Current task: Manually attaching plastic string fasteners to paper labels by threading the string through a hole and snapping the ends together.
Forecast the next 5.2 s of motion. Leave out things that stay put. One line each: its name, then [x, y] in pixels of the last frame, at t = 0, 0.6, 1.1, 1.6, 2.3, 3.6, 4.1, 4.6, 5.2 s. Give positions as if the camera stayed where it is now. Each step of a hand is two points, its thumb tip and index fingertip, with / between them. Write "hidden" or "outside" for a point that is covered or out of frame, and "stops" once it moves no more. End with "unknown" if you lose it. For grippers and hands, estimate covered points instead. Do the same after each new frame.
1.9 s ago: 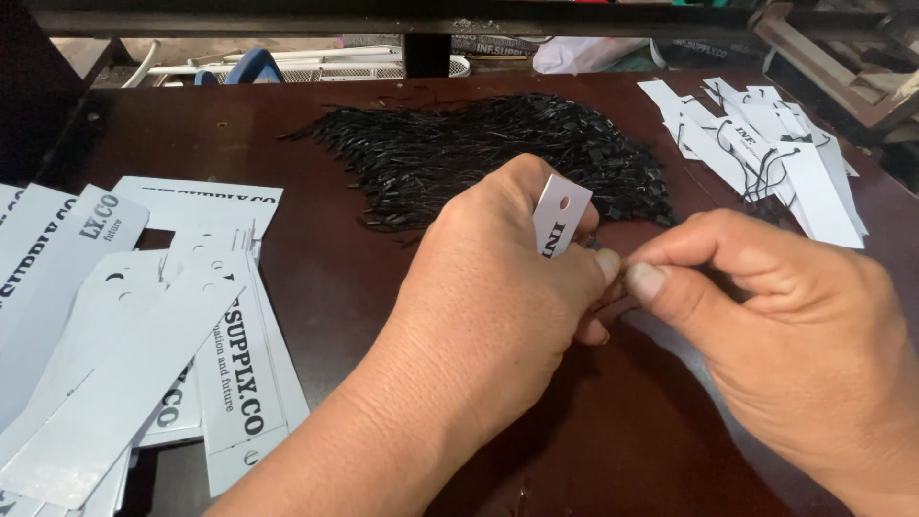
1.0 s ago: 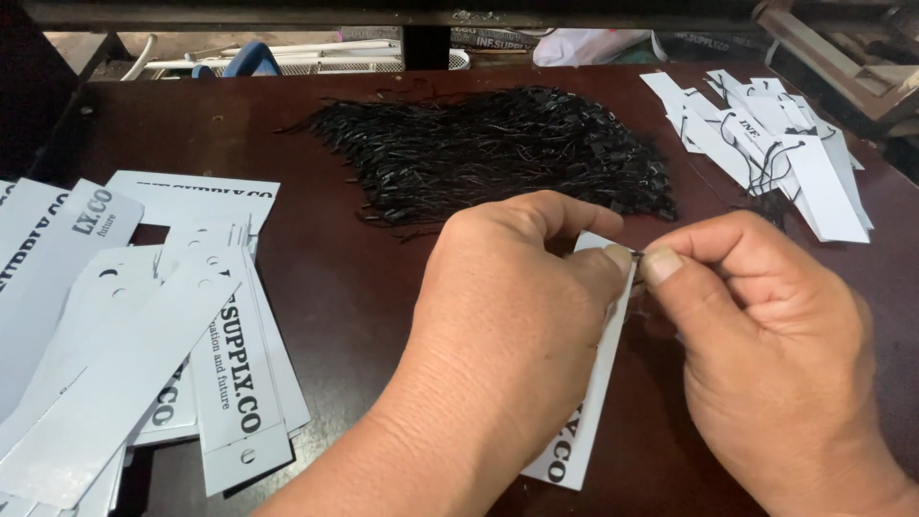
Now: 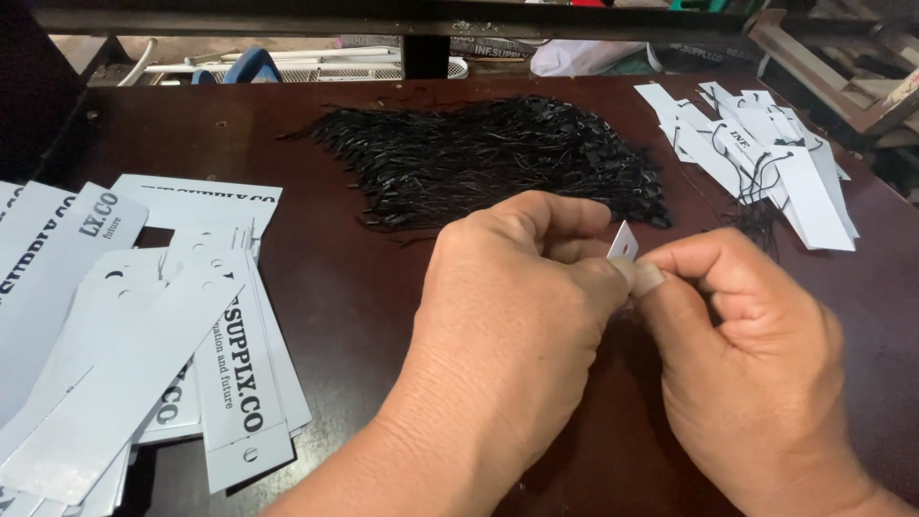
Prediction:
white paper label: [620, 250] [634, 253] [668, 379] [602, 328] [708, 240] [847, 150] [782, 164] stops
black string fastener: hidden hidden hidden [586, 212] [689, 163] [798, 149] [752, 157] stops
black string fastener: hidden hidden hidden hidden [581, 286] [581, 286] [581, 286] [578, 293] [546, 290]
left hand: [614, 271]/[623, 233] [621, 267]/[638, 264] [603, 250]/[603, 274] [573, 223]/[575, 249] [446, 136]/[483, 139] [449, 144]/[461, 154] [429, 140]/[438, 150] [442, 149]/[453, 157] [448, 158]/[463, 163]
right hand: [651, 275]/[639, 290] [657, 269]/[642, 283] [700, 276]/[616, 291] [612, 327]/[589, 248] [719, 254]/[714, 223] [883, 177]/[885, 140] [662, 269]/[645, 248] [621, 302]/[599, 276] [584, 340]/[559, 284]

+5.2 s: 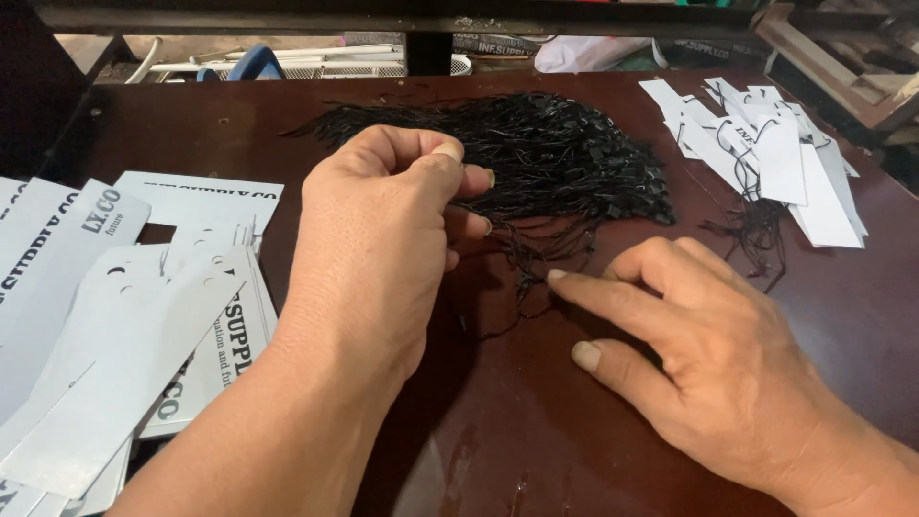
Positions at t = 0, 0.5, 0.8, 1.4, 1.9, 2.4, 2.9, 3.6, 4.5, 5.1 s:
black string fastener: [549, 287] [568, 310] [597, 291] [644, 256] [604, 266] [619, 243] [594, 273] [595, 296] [587, 304] [587, 306]
white paper label: [122, 378] [122, 378] [122, 378] [122, 378] [122, 378] [122, 378] [122, 378] [122, 378] [139, 349] [256, 290]
left hand: [450, 153]/[465, 158] [464, 160]/[480, 165] [568, 283]/[608, 239] [546, 243]/[552, 258] [597, 258]/[606, 250] [555, 248]/[569, 248] [581, 252]/[585, 254] [600, 234]/[589, 215] [217, 229]/[167, 259] [269, 134]/[266, 205]
right hand: [586, 337]/[562, 281] [602, 312]/[615, 330] [620, 285]/[627, 295] [742, 278]/[722, 260] [607, 298]/[569, 216] [668, 254]/[652, 272] [691, 283]/[686, 223] [612, 307]/[610, 320] [615, 300]/[609, 316] [616, 295]/[611, 312]

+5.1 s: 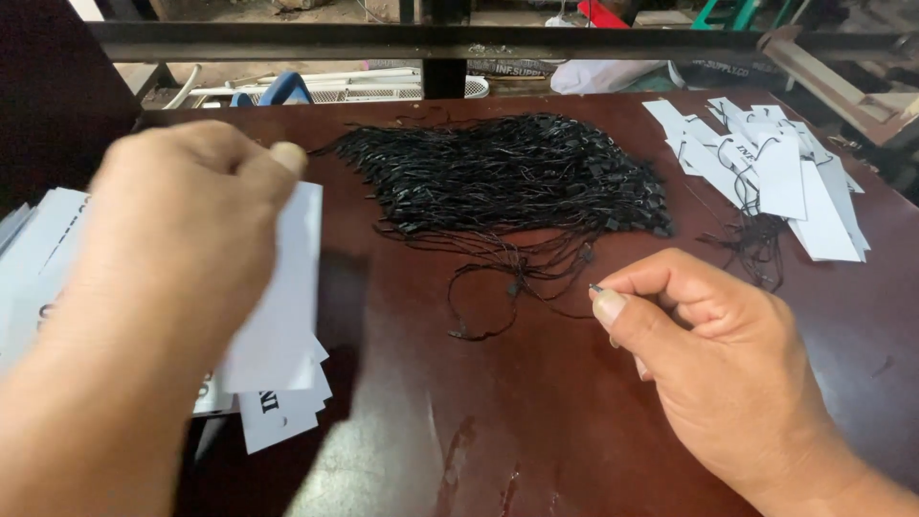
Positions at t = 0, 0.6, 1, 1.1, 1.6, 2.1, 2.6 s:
black string fastener: [582, 312] [592, 325] [630, 296] [628, 296] [633, 303] [659, 303] [664, 308]
white paper label: [280, 287] [580, 296] [604, 265] [601, 259] [567, 269] [578, 299] [613, 228]
left hand: [295, 153]/[291, 214] [531, 190]/[542, 199] [596, 206]/[611, 215] [591, 196]/[604, 211] [570, 203]/[581, 199] [595, 220]/[623, 231] [629, 245]/[640, 243]
right hand: [607, 300]/[603, 317] [597, 326]/[598, 342] [638, 301]/[633, 315] [640, 301]/[633, 320] [646, 312]/[631, 312] [655, 226]/[653, 234] [657, 233]/[655, 241]

